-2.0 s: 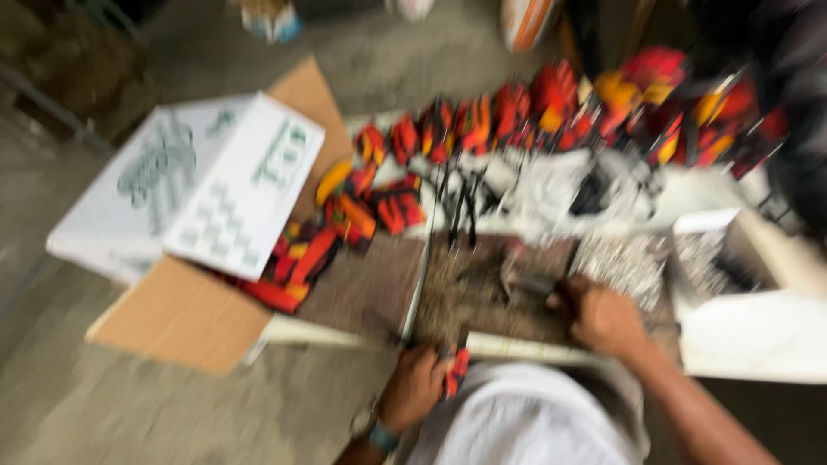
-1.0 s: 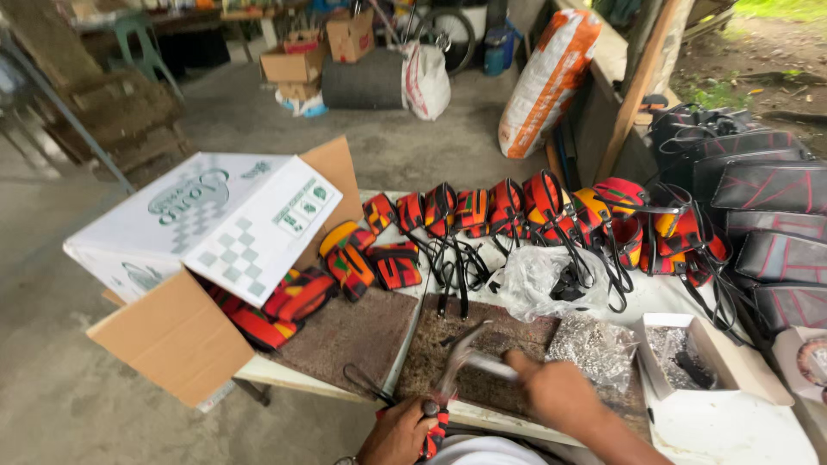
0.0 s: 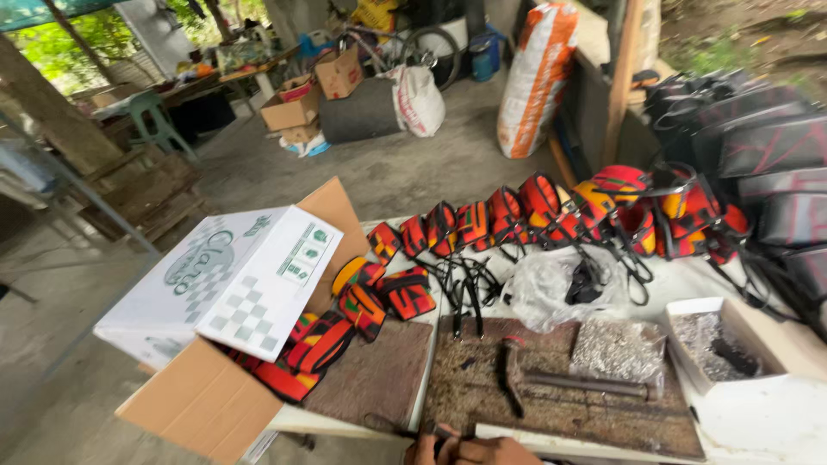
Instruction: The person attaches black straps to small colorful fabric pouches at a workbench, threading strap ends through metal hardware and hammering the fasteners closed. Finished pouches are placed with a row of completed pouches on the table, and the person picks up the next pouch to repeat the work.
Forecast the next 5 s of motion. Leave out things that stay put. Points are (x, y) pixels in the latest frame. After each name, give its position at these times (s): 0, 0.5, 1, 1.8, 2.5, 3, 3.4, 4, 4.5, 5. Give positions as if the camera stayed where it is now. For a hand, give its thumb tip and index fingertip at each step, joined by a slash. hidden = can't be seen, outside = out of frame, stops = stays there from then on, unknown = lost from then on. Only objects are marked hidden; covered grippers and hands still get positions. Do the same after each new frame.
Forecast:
red patchwork pouch with black strap: (503, 417) (530, 375) (489, 321) (496, 342) (522, 348) (553, 350) (557, 356) (540, 344) (523, 336) (525, 334)
left hand: (443, 415)/(447, 423) (458, 378)/(444, 379) (460, 332)/(474, 315) (471, 351)/(470, 331) (506, 366)/(497, 346) (541, 400)/(551, 385) (540, 410)/(556, 395) (519, 380)/(503, 347) (492, 357)/(473, 321) (466, 348)/(471, 307)
right hand: outside/(460, 461) (571, 360)/(587, 353) (524, 368)/(536, 349) (569, 328)/(562, 316) (599, 321)/(598, 311) (571, 335)/(562, 311) (575, 336)/(564, 317) (581, 347)/(568, 331) (571, 348)/(572, 350) (558, 372)/(577, 335)

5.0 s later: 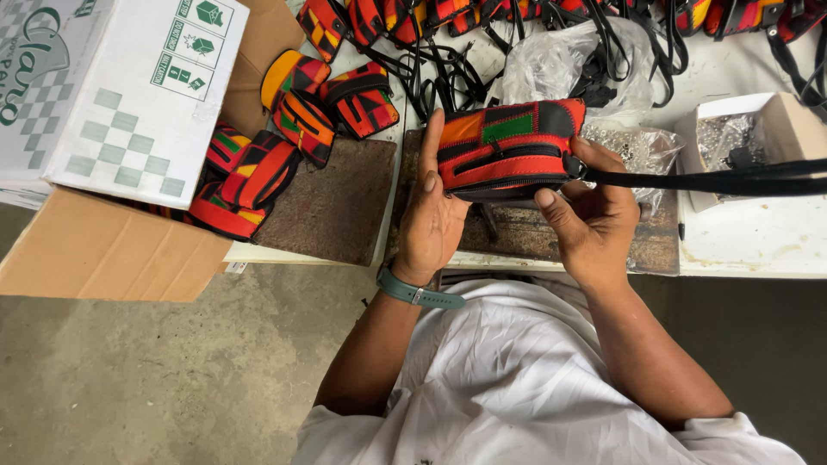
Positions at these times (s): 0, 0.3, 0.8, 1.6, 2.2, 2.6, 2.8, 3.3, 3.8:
red patchwork pouch with black strap: (509, 150) (514, 158) (508, 181) (505, 215) (502, 208) (539, 148) (541, 119) outside (747, 51)
clear plastic bag of black pieces: (575, 71) (575, 71) (575, 71) (575, 71) (575, 71) (575, 71) (575, 71) (575, 71) (546, 82)
left hand: (429, 174)/(439, 113) (444, 200)/(449, 119) (447, 199)/(456, 217) (468, 222)/(461, 234) (471, 206)/(454, 216) (507, 166)/(488, 172) (515, 141)/(485, 150) (551, 99)/(512, 18) (485, 89)/(480, 53)
right hand: (542, 194)/(576, 148) (574, 180)/(580, 140) (587, 156)/(579, 187) (537, 205)/(540, 188) (533, 212)/(542, 179) (682, 175)/outside (773, 155)/outside outside (764, 69)/(815, 44)

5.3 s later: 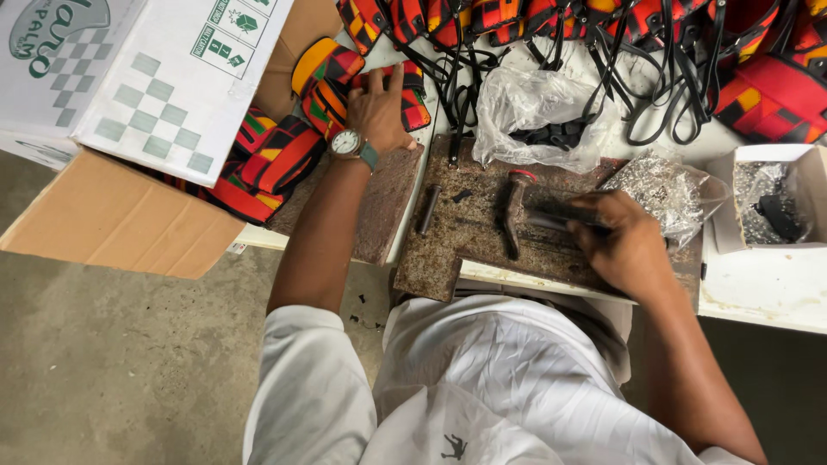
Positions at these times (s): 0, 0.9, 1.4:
red patchwork zipper pouch: (402, 99) (418, 98) (577, 203)
left hand: (413, 146)/(401, 62) (380, 91)/(383, 72) (499, 179)/(515, 158)
right hand: (579, 227)/(576, 205) (549, 238)/(548, 213) (658, 202)/(602, 164)

